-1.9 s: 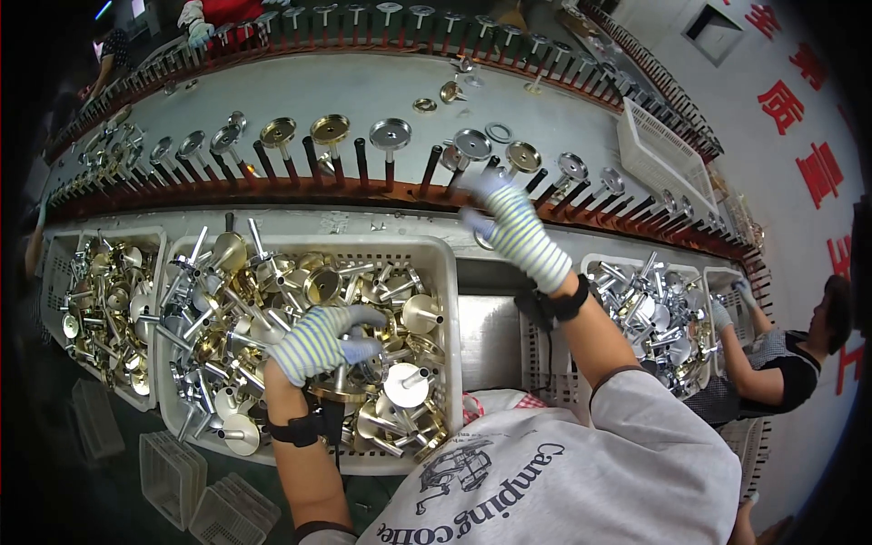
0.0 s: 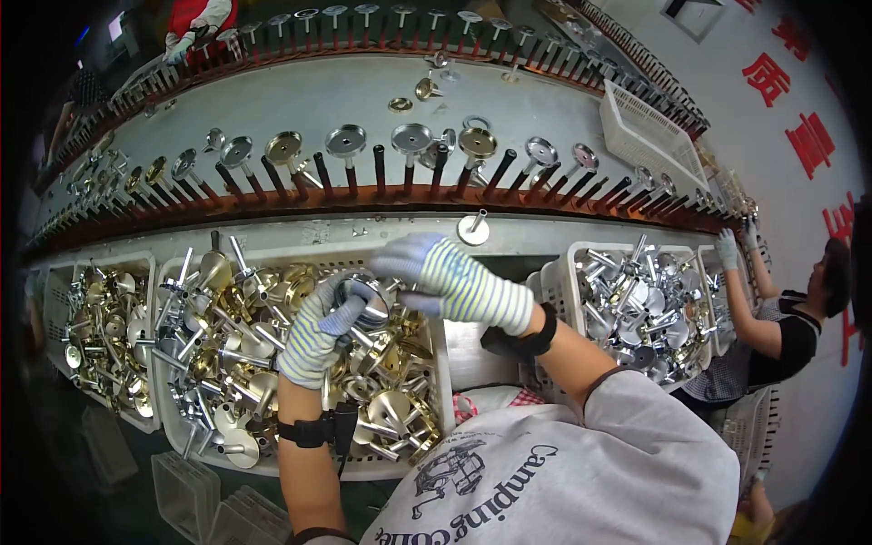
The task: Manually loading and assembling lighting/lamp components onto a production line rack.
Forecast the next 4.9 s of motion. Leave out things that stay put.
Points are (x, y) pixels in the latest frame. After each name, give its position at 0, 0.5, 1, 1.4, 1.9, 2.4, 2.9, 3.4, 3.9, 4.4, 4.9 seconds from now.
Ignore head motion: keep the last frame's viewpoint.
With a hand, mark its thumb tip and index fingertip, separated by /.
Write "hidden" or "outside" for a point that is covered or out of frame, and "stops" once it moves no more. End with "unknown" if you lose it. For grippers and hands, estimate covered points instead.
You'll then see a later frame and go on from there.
silver stemmed lamp disc: (362, 302) (561, 150) (562, 146) (209, 146) stops
gold stemmed lamp disc: hidden hidden hidden hidden hidden (583, 150) (542, 152) (432, 131) stops
gold stemmed lamp disc: hidden hidden hidden hidden hidden hidden (342, 323) (371, 331) (394, 251) (422, 246) (589, 159)
gold stemmed lamp disc: hidden hidden hidden hidden hidden hidden hidden hidden (207, 262) (283, 259) (282, 259)
left hand: (361, 300)/(365, 287) (362, 329)/(365, 315) (376, 348)/(364, 334) (372, 346)/(363, 335) (341, 292)/(337, 282) (336, 285)/(332, 281) (322, 274)/(320, 271) (355, 285)/(355, 278) (208, 279)/(204, 268) (255, 310)/(254, 270) (257, 307)/(256, 271)
right hand: (409, 295)/(384, 258) (530, 182)/(534, 170) (544, 161)/(545, 159) (427, 255)/(417, 240) (412, 309)/(404, 304) (562, 158)/(569, 146) (527, 166)/(533, 160) (391, 310)/(373, 288) (406, 281)/(387, 260) (419, 276)/(400, 250) (573, 163)/(572, 163)

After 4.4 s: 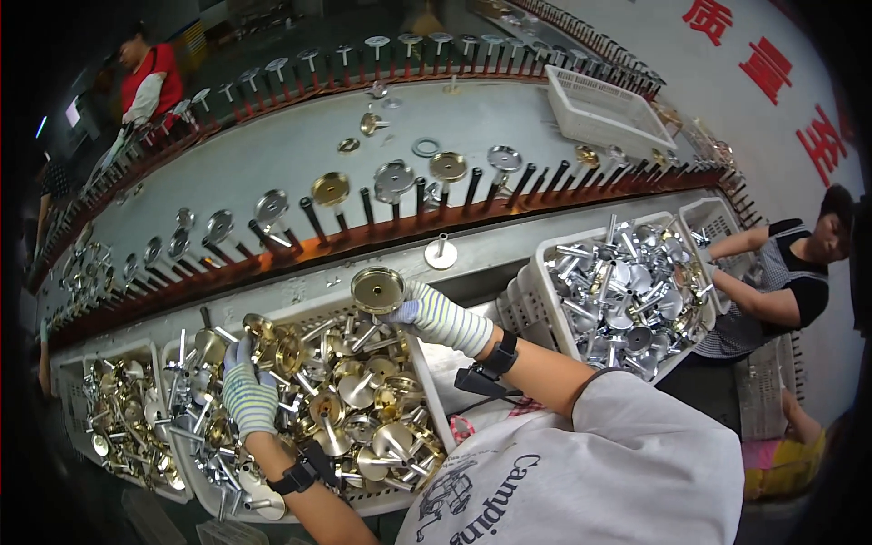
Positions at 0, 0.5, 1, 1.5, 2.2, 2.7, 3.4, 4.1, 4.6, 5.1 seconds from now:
gold stemmed lamp disc: (377, 289) (536, 154) (479, 157) (406, 172) stops
gold stemmed lamp disc: (259, 327) (259, 326) (231, 310) (274, 317) (540, 152) (463, 167) stops
pale metal stemmed lamp disc: hidden hidden hidden hidden hidden (320, 346) (407, 259) stops
gold stemmed lamp disc: hidden hidden hidden hidden hidden hidden hidden (302, 355) (470, 146) (410, 155)
left hand: (252, 374)/(242, 338) (253, 370)/(245, 338) (250, 351)/(234, 337) (302, 359)/(294, 328) (318, 350)/(314, 331) (326, 348)/(316, 334) (286, 361)/(268, 345) (276, 350)/(264, 348) (255, 338)/(254, 338) (250, 338)/(251, 336)
right hand: (387, 315)/(365, 294) (523, 161)/(522, 162) (470, 180)/(473, 176) (338, 335)/(321, 311) (527, 158)/(525, 161) (394, 320)/(378, 295) (409, 250)/(414, 237) (326, 380)/(296, 359) (466, 161)/(468, 147) (411, 171)/(409, 160)

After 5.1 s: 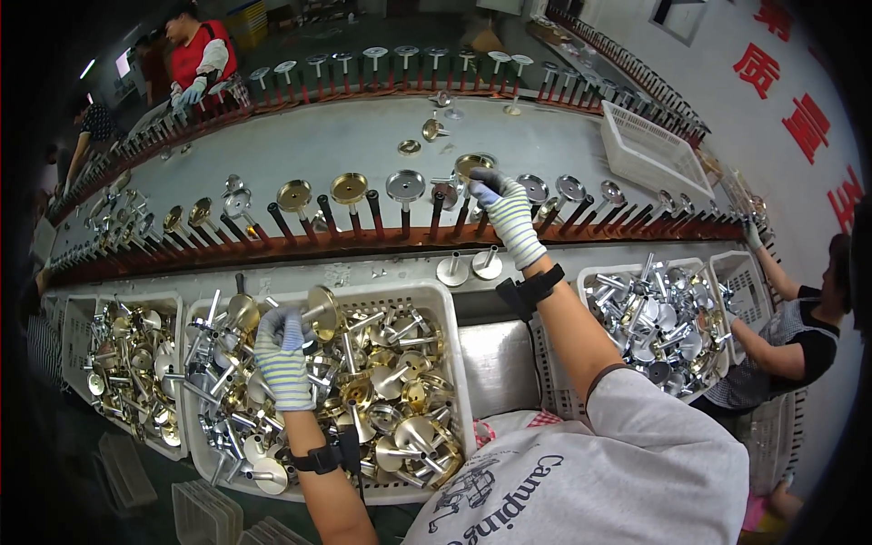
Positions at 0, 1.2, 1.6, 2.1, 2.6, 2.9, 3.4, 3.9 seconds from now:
gold stemmed lamp disc: (476, 168) (205, 215) stops
gold stemmed lamp disc: (322, 312) (424, 258) (547, 172) (486, 176) (410, 189) stops
silver stemmed lamp disc: hidden hidden hidden hidden hidden (326, 318) (552, 175) (491, 184)
left hand: (293, 310)/(293, 308) (341, 325)/(337, 307) (318, 343)/(306, 313) (311, 349)/(299, 331) (312, 347)/(290, 326) (309, 344)/(287, 333) (302, 330)/(292, 326) (338, 322)/(334, 304)
right hand: (475, 182)/(473, 172) (409, 291)/(400, 249) (544, 187)/(545, 161) (496, 196)/(488, 169) (332, 326)/(298, 313) (343, 311)/(339, 306) (524, 182)/(528, 167) (476, 209)/(480, 201)

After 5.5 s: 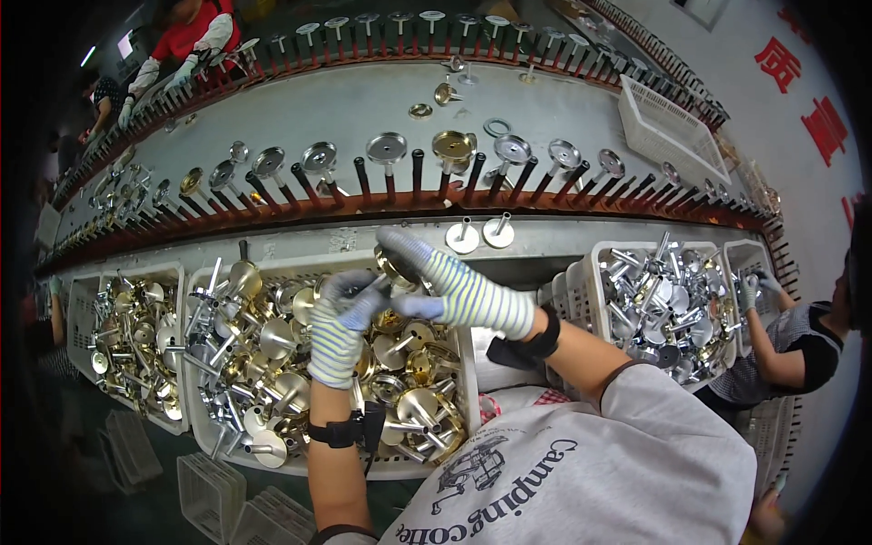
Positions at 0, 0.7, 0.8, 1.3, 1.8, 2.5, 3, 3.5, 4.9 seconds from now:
gold stemmed lamp disc: (396, 264) (621, 153) (619, 153) (155, 193) stops
gold stemmed lamp disc: hidden hidden hidden (367, 292) (382, 286) (560, 146) (500, 133) (213, 172) (213, 172)
left hand: (376, 294)/(367, 277) (352, 301)/(342, 289) (350, 299)/(341, 289) (351, 294)/(340, 279) (375, 300)/(363, 273) (361, 334)/(346, 300) (356, 315)/(342, 295) (348, 312)/(341, 301) (348, 297)/(344, 291)
right hand: (402, 311)/(389, 233) (607, 164)/(614, 141) (605, 164)/(613, 142) (542, 171)/(543, 138) (411, 318)/(402, 290) (538, 156)/(541, 148) (498, 152)/(499, 148) (413, 221)/(405, 199) (469, 148)/(467, 140)

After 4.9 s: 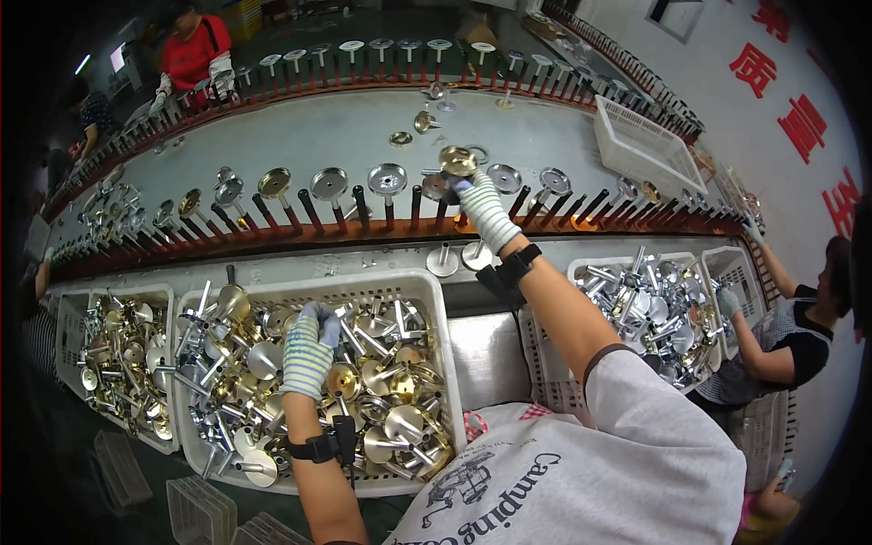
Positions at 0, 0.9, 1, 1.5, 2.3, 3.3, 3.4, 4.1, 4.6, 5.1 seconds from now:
gold stemmed lamp disc: (458, 161) (342, 183) (342, 183) (342, 183) (342, 183) (342, 183) (342, 183) hidden hidden hidden
silver stemmed lamp disc: hidden (491, 187) (524, 167) (290, 186) stops
gold stemmed lamp disc: hidden hidden hidden (371, 291) (561, 169) (470, 173) stops
gold stemmed lamp disc: hidden hidden hidden hidden hidden (360, 327) (375, 328) (569, 173) (213, 216) (213, 216)
gold stemmed lamp disc: hidden hidden hidden hidden hidden hidden hidden hidden (381, 349) (393, 320)
left hand: (332, 322)/(328, 315) (361, 349)/(359, 320) (361, 355)/(362, 331) (347, 321)/(345, 307) (345, 354)/(336, 343) (344, 309)/(350, 302) (355, 312)/(359, 302) (362, 337)/(356, 310) (375, 355)/(373, 331) (377, 328)/(376, 307)
right hand: (445, 175)/(443, 168) (478, 212)/(470, 200) (504, 185)/(504, 183) (445, 247)/(440, 240) (555, 182)/(556, 160) (391, 346)/(390, 316) (388, 341)/(389, 318) (548, 184)/(552, 188) (451, 282)/(442, 264) (410, 331)/(401, 313)

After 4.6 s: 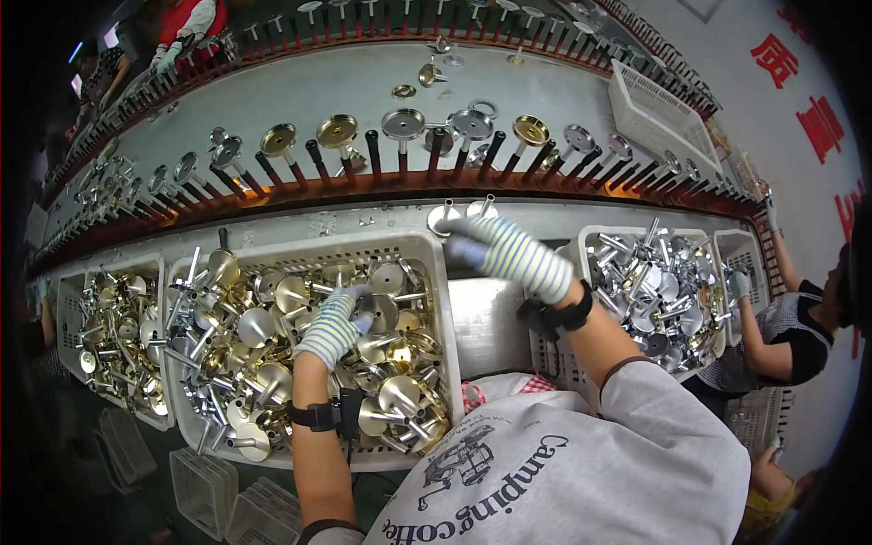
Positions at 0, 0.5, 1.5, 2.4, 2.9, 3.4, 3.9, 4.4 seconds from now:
gold stemmed lamp disc: (377, 313) (390, 284) (578, 127) (469, 122) stops
gold stemmed lamp disc: hidden hidden hidden (387, 265) (594, 134) (532, 131) stops
gold stemmed lamp disc: hidden hidden hidden hidden (370, 297) (368, 289) (430, 232) (436, 230)
left hand: (372, 318)/(370, 292) (374, 291)/(374, 267) (401, 343)/(406, 327) (365, 285)/(359, 261) (362, 281)/(362, 262) (357, 274)/(358, 260) (387, 317)/(380, 296) (437, 356)/(422, 321)
right hand: (455, 243)/(446, 222) (409, 295)/(400, 274) (552, 133)/(553, 131) (395, 292)/(389, 285) (572, 136)/(571, 139) (447, 242)/(435, 226) (412, 259)/(396, 259) (419, 255)/(400, 256)

